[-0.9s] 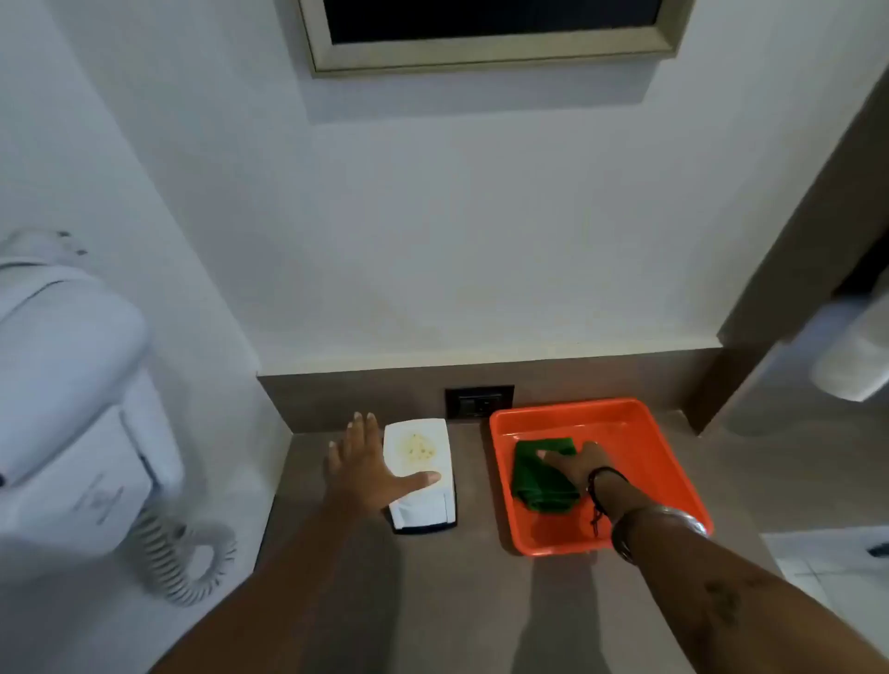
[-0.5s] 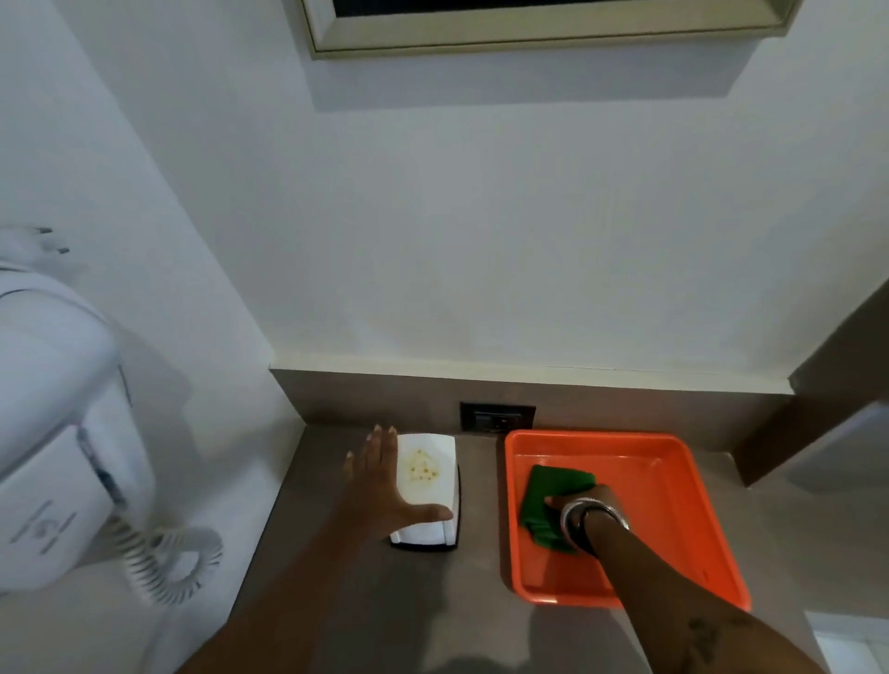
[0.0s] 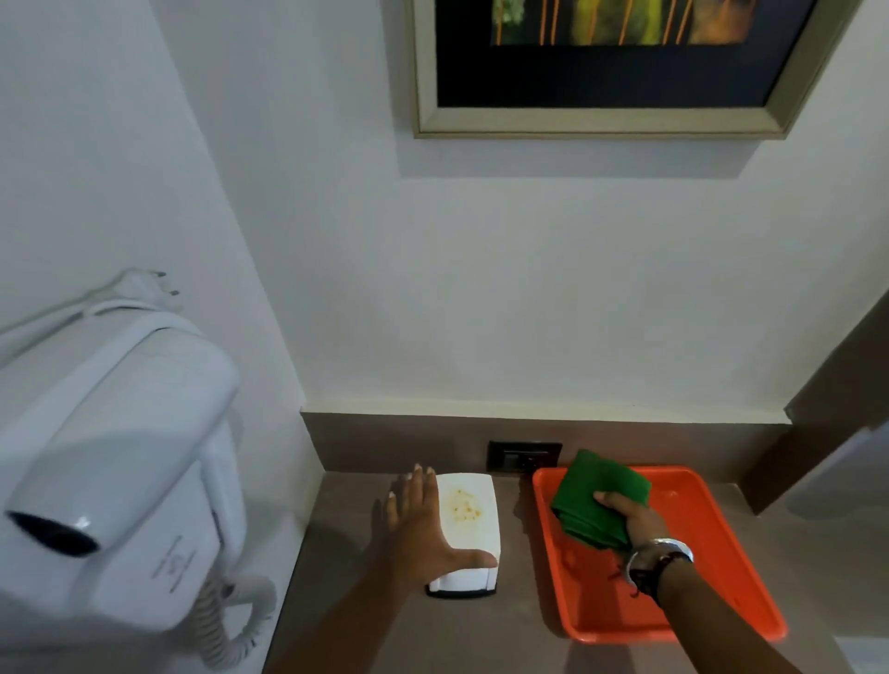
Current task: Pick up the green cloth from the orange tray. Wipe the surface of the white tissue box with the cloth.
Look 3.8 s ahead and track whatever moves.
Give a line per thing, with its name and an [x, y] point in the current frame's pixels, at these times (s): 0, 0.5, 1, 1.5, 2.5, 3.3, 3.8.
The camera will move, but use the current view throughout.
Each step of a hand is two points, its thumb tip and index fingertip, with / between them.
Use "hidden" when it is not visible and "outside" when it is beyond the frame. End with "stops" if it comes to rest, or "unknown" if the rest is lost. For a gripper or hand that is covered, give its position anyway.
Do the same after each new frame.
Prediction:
green cloth: [597, 497] [465, 498] [460, 488] [465, 489] [473, 497] [514, 514] [518, 512]
left hand: [496, 555]/[425, 463] [492, 562]/[423, 463] [489, 579]/[423, 463] [486, 583]/[429, 465] [484, 579]/[432, 469] [525, 526]/[494, 471] [519, 525]/[492, 471]
right hand: [591, 503]/[593, 495] [446, 520]/[466, 469] [442, 522]/[453, 467] [445, 521]/[458, 467] [447, 544]/[456, 481] [515, 524]/[508, 509] [547, 490]/[533, 488]

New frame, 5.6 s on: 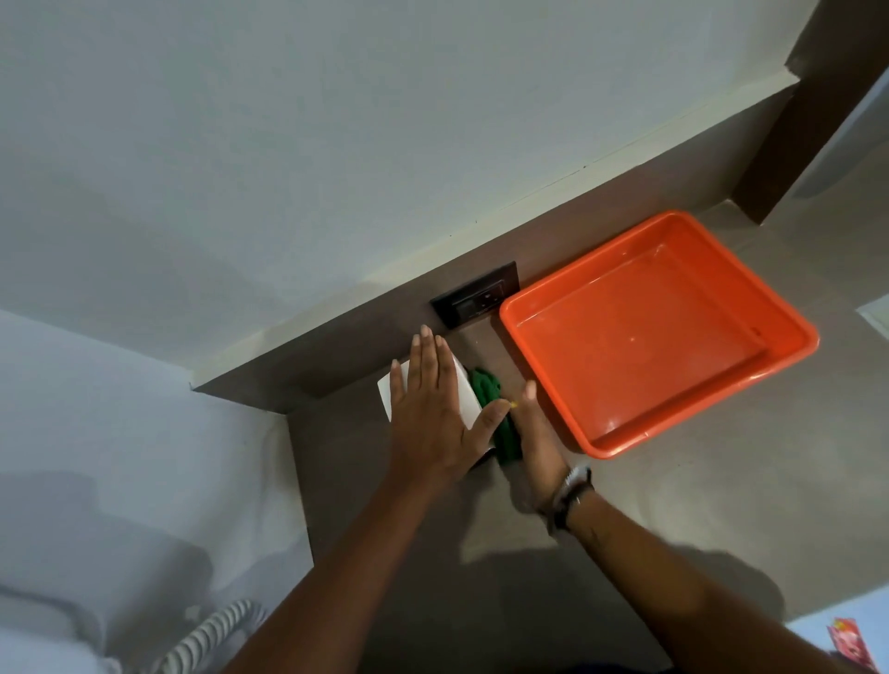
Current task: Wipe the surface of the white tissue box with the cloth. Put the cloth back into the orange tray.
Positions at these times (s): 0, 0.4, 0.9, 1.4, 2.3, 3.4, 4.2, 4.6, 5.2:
green cloth: [495, 410] [478, 375] [510, 439] [574, 432] [498, 452] [493, 439] [579, 448] [576, 381] [590, 346]
white tissue box: [435, 403] [439, 408] [432, 415] [454, 421] [429, 440] [428, 434] [438, 432] [456, 423] [442, 414]
left hand: [499, 392]/[439, 339] [500, 393]/[440, 339] [500, 393]/[450, 333] [485, 432]/[436, 350] [480, 425]/[455, 364] [472, 402]/[461, 346] [370, 365]/[351, 388] [448, 355]/[395, 398] [454, 454]/[396, 342]
right hand: [525, 399]/[498, 390] [513, 376]/[495, 364] [505, 457]/[498, 440] [589, 415]/[558, 396] [464, 460]/[507, 421] [411, 482]/[505, 412] [631, 466]/[598, 409] [587, 351]/[552, 341] [598, 334]/[584, 333]

